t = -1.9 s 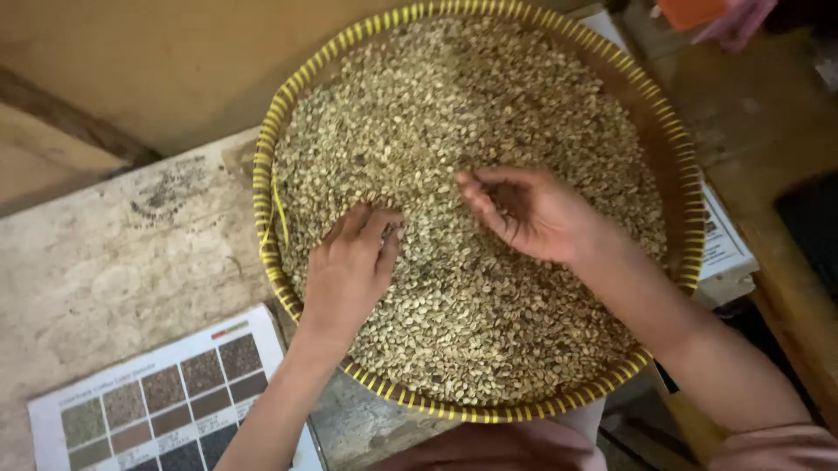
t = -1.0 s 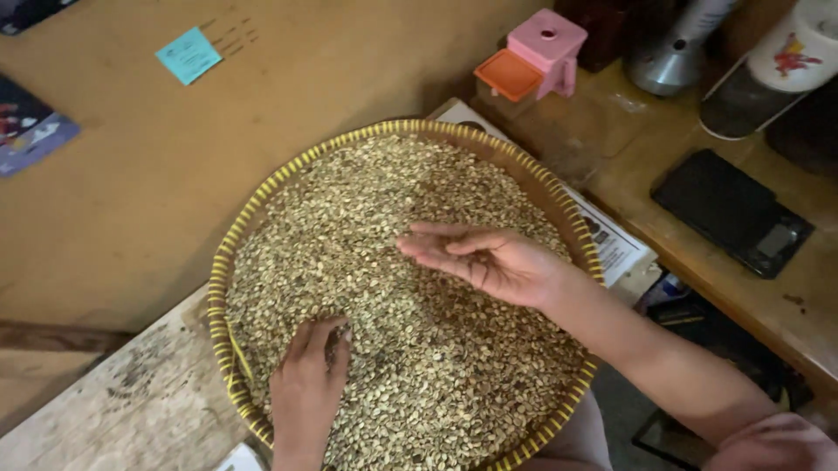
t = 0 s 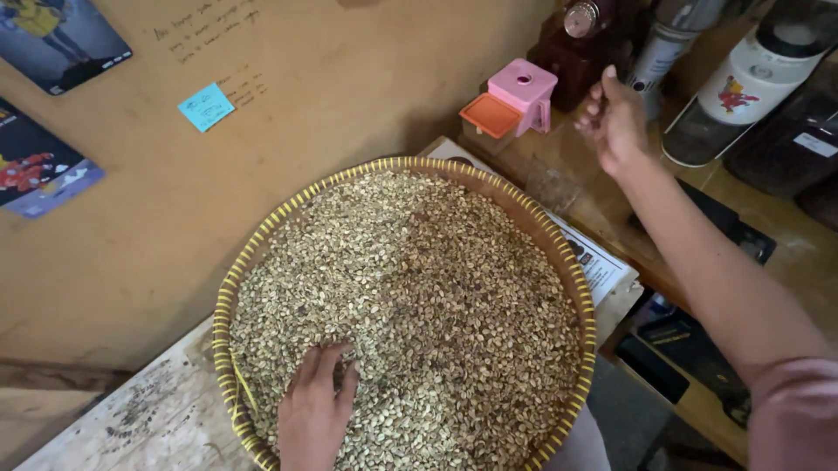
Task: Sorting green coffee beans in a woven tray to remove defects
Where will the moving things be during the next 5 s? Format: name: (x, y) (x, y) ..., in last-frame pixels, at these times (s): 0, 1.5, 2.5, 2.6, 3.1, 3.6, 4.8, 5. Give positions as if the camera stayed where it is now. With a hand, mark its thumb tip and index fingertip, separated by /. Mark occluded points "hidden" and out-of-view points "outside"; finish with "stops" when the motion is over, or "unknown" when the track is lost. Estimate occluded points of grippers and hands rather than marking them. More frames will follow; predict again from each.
left hand: (354, 365)/(347, 350) (353, 363)/(351, 346) (355, 369)/(352, 349) (358, 368)/(351, 351) (358, 369)/(352, 348) (341, 354)/(330, 331) (334, 262)/(335, 252) (357, 265)/(373, 262)
right hand: (609, 68)/(598, 99) (591, 120)/(576, 103) (492, 282)/(483, 222) (478, 316)/(479, 241) (398, 335)/(387, 262) (411, 329)/(369, 335) (416, 243)/(404, 228) (410, 237)/(401, 220)

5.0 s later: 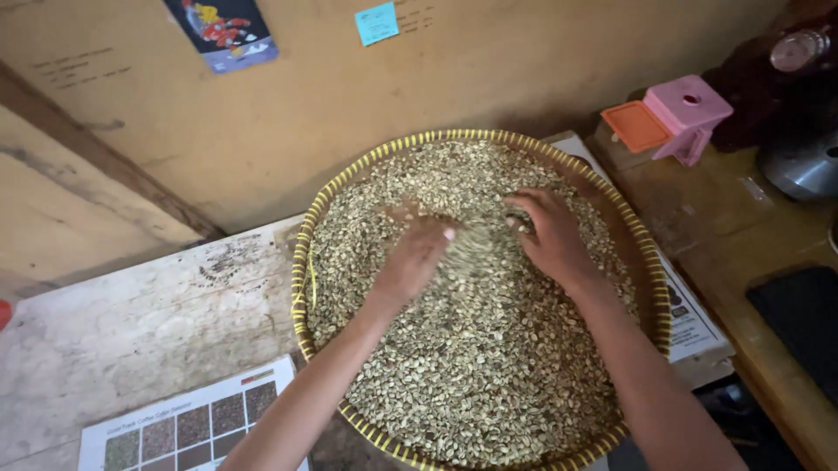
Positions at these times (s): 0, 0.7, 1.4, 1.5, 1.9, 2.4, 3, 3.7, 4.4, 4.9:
left hand: (453, 223)/(465, 227) (348, 271)/(355, 262) (449, 319)/(440, 248) (431, 292)/(430, 235) (410, 266)/(421, 226) (427, 312)/(410, 266) (413, 282)/(399, 241) (407, 437)/(427, 312) (411, 326)/(411, 245) (393, 304)/(431, 274)
right hand: (510, 217)/(507, 198) (467, 342)/(453, 294) (495, 296)/(475, 234) (500, 287)/(483, 232) (443, 420)/(450, 321) (466, 289)/(448, 220) (491, 343)/(441, 318) (534, 429)/(500, 316) (513, 316)/(472, 253) (504, 302)/(463, 271)

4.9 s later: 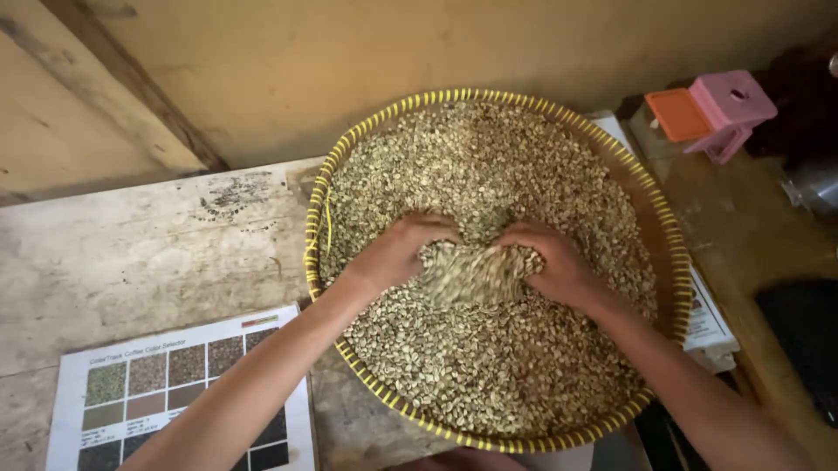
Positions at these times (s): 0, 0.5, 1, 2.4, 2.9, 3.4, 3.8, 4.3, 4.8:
left hand: (419, 260)/(466, 233) (407, 207)/(411, 180) (485, 269)/(472, 211) (467, 181)/(468, 181) (485, 350)/(484, 238) (437, 265)/(485, 233) (424, 263)/(468, 245) (420, 224)/(404, 191) (488, 248)/(485, 216)
right hand: (533, 272)/(496, 235) (457, 306)/(447, 247) (504, 240)/(492, 202) (501, 218)/(486, 197) (502, 330)/(486, 248) (530, 264)/(499, 231) (486, 286)/(466, 247) (457, 320)/(452, 246) (525, 272)/(506, 206)

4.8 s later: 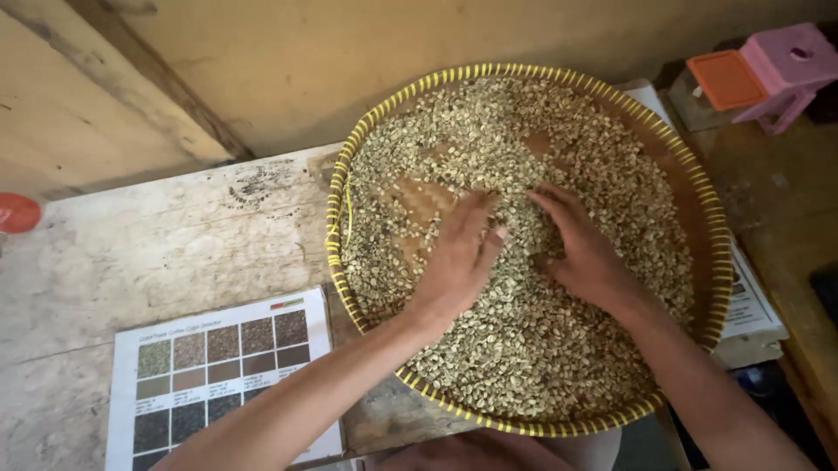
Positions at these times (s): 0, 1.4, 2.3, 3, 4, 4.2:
left hand: (505, 231)/(503, 198) (441, 229)/(444, 216) (367, 215)/(363, 200) (344, 201)/(338, 214) (329, 205)/(330, 205) (325, 204)/(325, 199)
right hand: (547, 255)/(526, 187) (554, 233)/(584, 241) (565, 246)/(584, 250) (582, 242)/(590, 242) (501, 384)/(489, 281) (431, 362)/(407, 300)

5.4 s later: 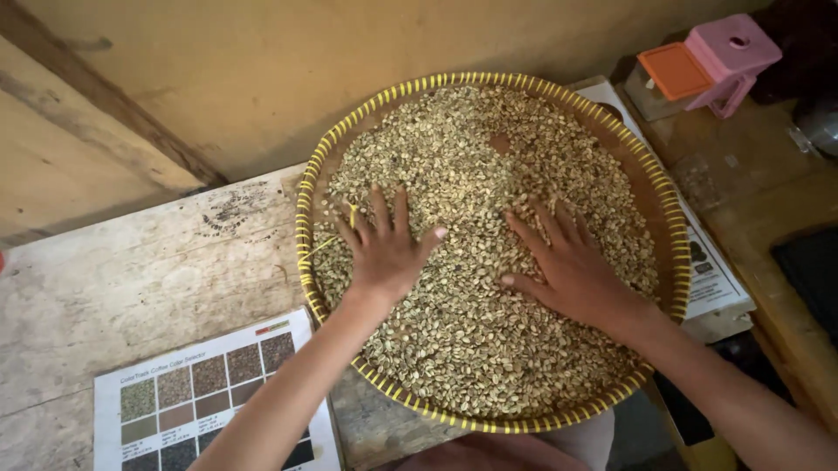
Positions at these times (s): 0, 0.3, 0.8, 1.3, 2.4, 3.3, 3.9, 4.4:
left hand: (444, 222)/(399, 191) (438, 239)/(408, 209) (386, 260)/(370, 230) (425, 264)/(403, 242) (474, 251)/(483, 211) (447, 222)/(445, 201) (436, 220)/(441, 212) (434, 222)/(439, 213)
right hand: (505, 280)/(508, 212) (524, 297)/(524, 230) (510, 214)/(526, 150) (444, 320)/(435, 247) (517, 264)/(508, 194) (493, 216)/(462, 183) (466, 249)/(468, 243) (445, 271)/(450, 260)

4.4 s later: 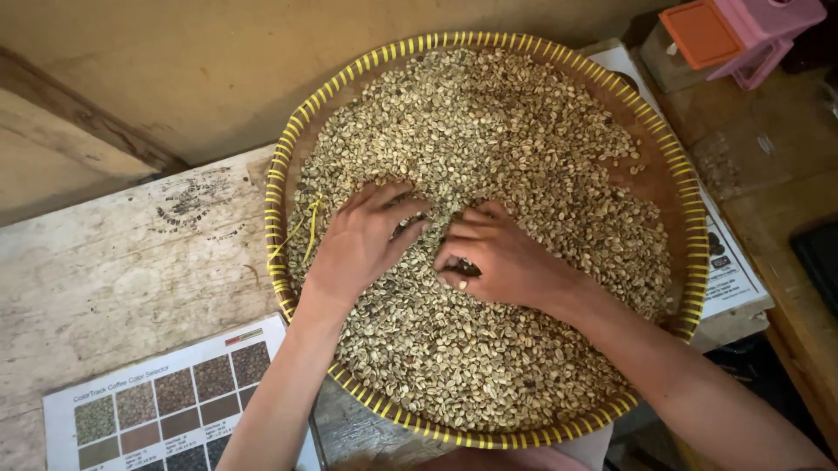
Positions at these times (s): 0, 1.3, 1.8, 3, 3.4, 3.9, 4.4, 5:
left hand: (424, 225)/(430, 213) (451, 250)/(446, 239) (459, 238)/(452, 230) (424, 233)/(425, 228) (427, 234)/(428, 224) (440, 252)/(447, 246) (411, 233)/(422, 224) (423, 260)/(428, 252)
right hand: (438, 281)/(443, 267) (477, 217)/(478, 216) (471, 221)/(471, 218) (436, 278)/(428, 273) (470, 218)/(459, 238) (493, 206)/(500, 230) (460, 242)/(467, 246) (460, 240)/(456, 235)

